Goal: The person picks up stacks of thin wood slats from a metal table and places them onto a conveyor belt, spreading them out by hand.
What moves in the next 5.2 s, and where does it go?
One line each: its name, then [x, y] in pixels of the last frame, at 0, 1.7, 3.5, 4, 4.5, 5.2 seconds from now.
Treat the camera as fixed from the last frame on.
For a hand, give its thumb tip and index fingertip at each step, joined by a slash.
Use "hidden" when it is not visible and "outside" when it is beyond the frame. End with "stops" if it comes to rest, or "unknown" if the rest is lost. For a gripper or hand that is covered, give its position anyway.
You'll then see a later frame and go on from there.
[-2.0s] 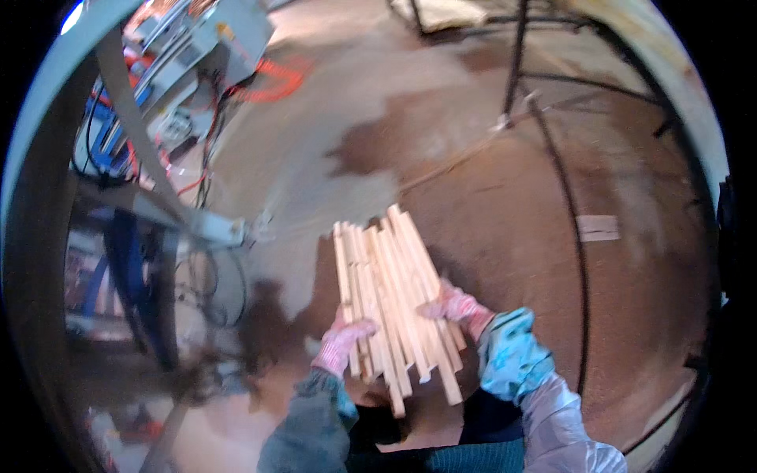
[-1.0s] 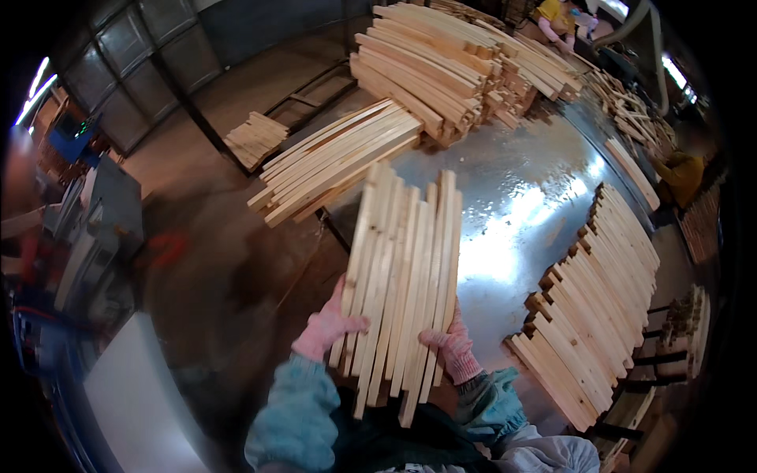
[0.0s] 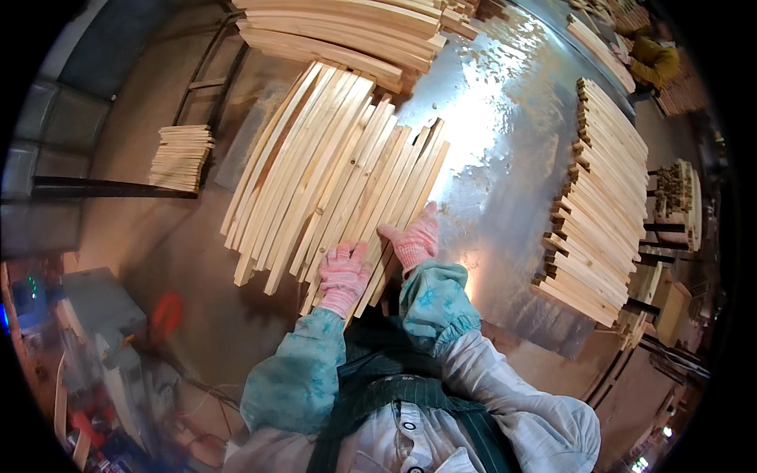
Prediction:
small bundle of wood slats: [378, 210] [340, 196] [344, 289] [315, 357] outside outside
wide bundle of slats with a dark-streaked slat: [302, 166] [302, 166] [362, 264] [315, 290] [283, 406] [287, 433]
left hand: [368, 267]/[363, 244] [214, 206]/[208, 195] [270, 318]/[276, 310] [275, 412]/[276, 394] outside outside
right hand: [382, 229]/[437, 208] [320, 198]/[367, 174] [386, 295]/[388, 285] [343, 335]/[342, 309] [305, 458]/[296, 449] outside

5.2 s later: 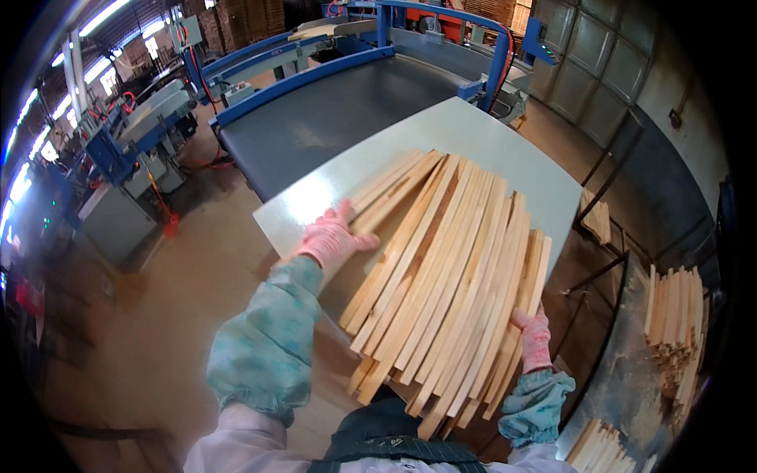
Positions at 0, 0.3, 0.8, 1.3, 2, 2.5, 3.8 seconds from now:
small bundle of wood slats: [503, 307] [478, 280] [343, 175] [253, 111] [262, 111] hidden hidden
wide bundle of slats with a dark-streaked slat: [438, 278] [436, 264] [338, 191] [279, 143] [276, 140] [273, 160] [303, 162]
small bunch of pale slats: [376, 201] [373, 207] [285, 147] [249, 102] [254, 95] hidden hidden
left hand: [376, 245]/[350, 201] [374, 231]/[364, 196] [272, 143]/[272, 124] [227, 98]/[235, 92] [234, 96]/[242, 90] [226, 108]/[238, 105] [276, 114]/[286, 103]
right hand: [513, 312]/[524, 295] [501, 293]/[505, 285] [361, 168]/[374, 170] [270, 106]/[293, 112] [267, 100]/[291, 94] [253, 109]/[287, 113] [326, 145]/[362, 134]

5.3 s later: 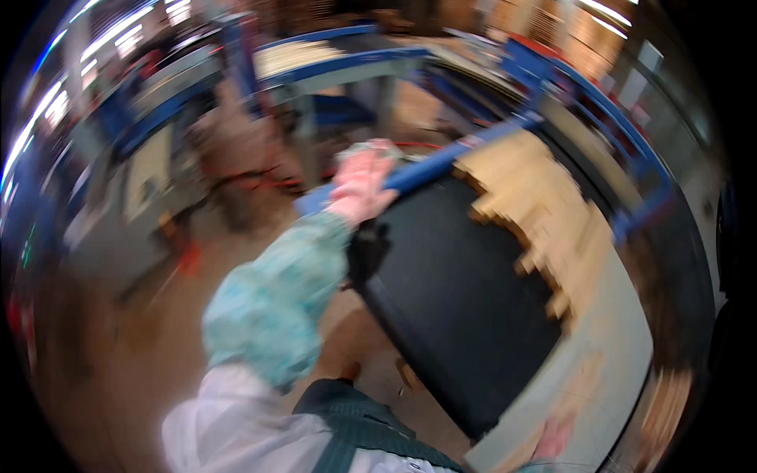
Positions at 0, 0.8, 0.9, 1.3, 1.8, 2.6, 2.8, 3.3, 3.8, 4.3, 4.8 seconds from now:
handful of long wood slats: hidden [552, 447] [544, 450] [527, 446] stops
single wood slat: hidden hidden hidden hidden hidden [485, 470] [482, 433] [524, 429] [516, 434] outside hidden
left hand: [394, 194]/[392, 162] [462, 460]/[487, 440] outside/[478, 458] outside outside outside outside outside [468, 461]/[473, 452] outside outside

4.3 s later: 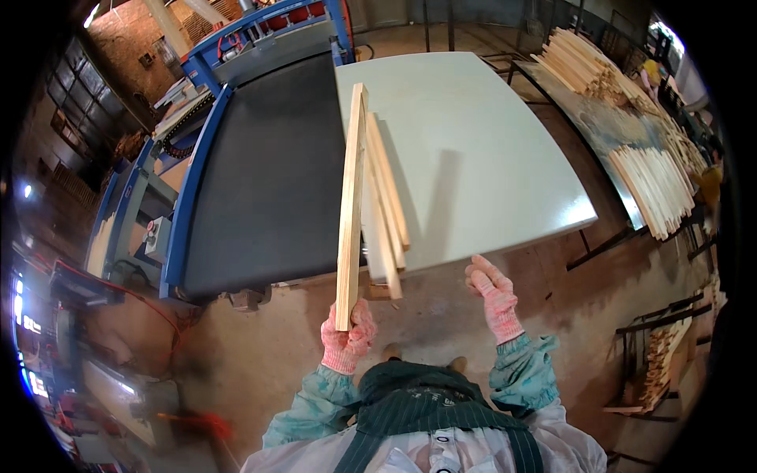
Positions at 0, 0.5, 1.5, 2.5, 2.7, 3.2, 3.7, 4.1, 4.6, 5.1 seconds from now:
single wood slat: [351, 207] [534, 273] [604, 184] [682, 215] [684, 197] hidden hidden hidden hidden hidden
left hand: [331, 305]/[355, 321] [447, 331]/[468, 311] [601, 220]/[599, 223] [674, 238]/[670, 244] [669, 218]/[666, 221] [645, 208]/[637, 210] [661, 211]/[653, 210] [633, 213]/[622, 212] [625, 221]/[613, 222] [611, 197]/[600, 199]
right hand: [477, 274]/[476, 259] [573, 256]/[607, 217] [603, 246]/[600, 237] [677, 243]/[675, 248] [680, 229]/[679, 233] [680, 95]/[679, 94] [672, 182]/[669, 180] [684, 221]/[682, 221] [657, 224]/[655, 220] [662, 224]/[658, 227]

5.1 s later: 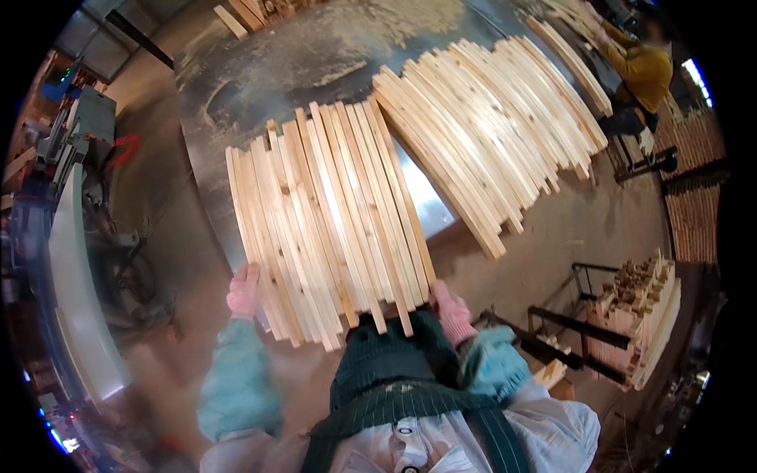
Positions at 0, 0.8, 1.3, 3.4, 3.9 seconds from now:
broad batch of knotty wood slats: [329, 219] [330, 254] [447, 152] [673, 331] [652, 330]
left hand: [255, 263]/[248, 261] [251, 285]/[254, 263] [335, 180]/[341, 170] [662, 289]/[669, 289] [661, 320]/[662, 320]
right hand: [440, 275]/[438, 270] [406, 251]/[412, 209] [520, 151]/[499, 121] [655, 335]/[659, 336] [656, 319]/[650, 313]

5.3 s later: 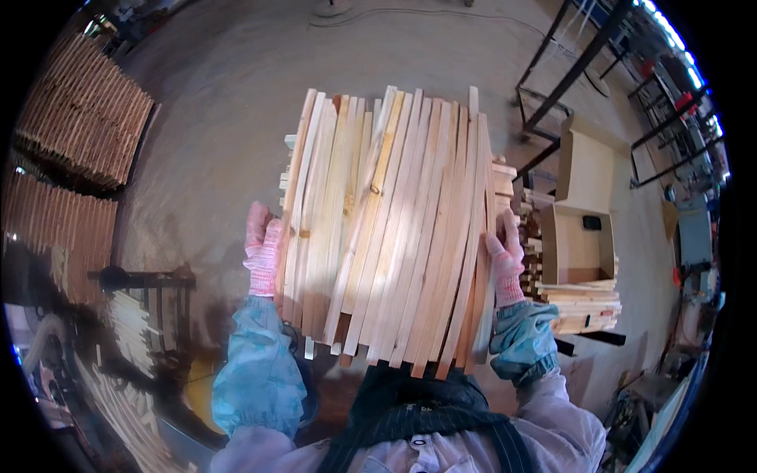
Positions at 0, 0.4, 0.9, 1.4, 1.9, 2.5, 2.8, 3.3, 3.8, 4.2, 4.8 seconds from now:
broad batch of knotty wood slats: [388, 231] [382, 224] [380, 247] [521, 319] [617, 329] [636, 376] [650, 359] [663, 336] [656, 332] [657, 338] [684, 351]
left hand: [277, 222]/[254, 207] [288, 242]/[284, 224] [277, 277]/[286, 261] [409, 350]/[399, 326] [590, 287]/[590, 280] [642, 326]/[647, 324] [660, 317]/[662, 313] [670, 296]/[669, 293] [651, 300]/[647, 294] [647, 339]/[643, 332] [666, 356]/[660, 362]
right hand: [487, 236]/[506, 211] [473, 223]/[490, 196] [479, 254]/[485, 216] [571, 322]/[577, 279] [623, 377]/[640, 360] [604, 430]/[608, 435] [625, 412]/[629, 416] [650, 383]/[653, 384] [665, 363]/[669, 356] [680, 342]/[678, 339] unknown

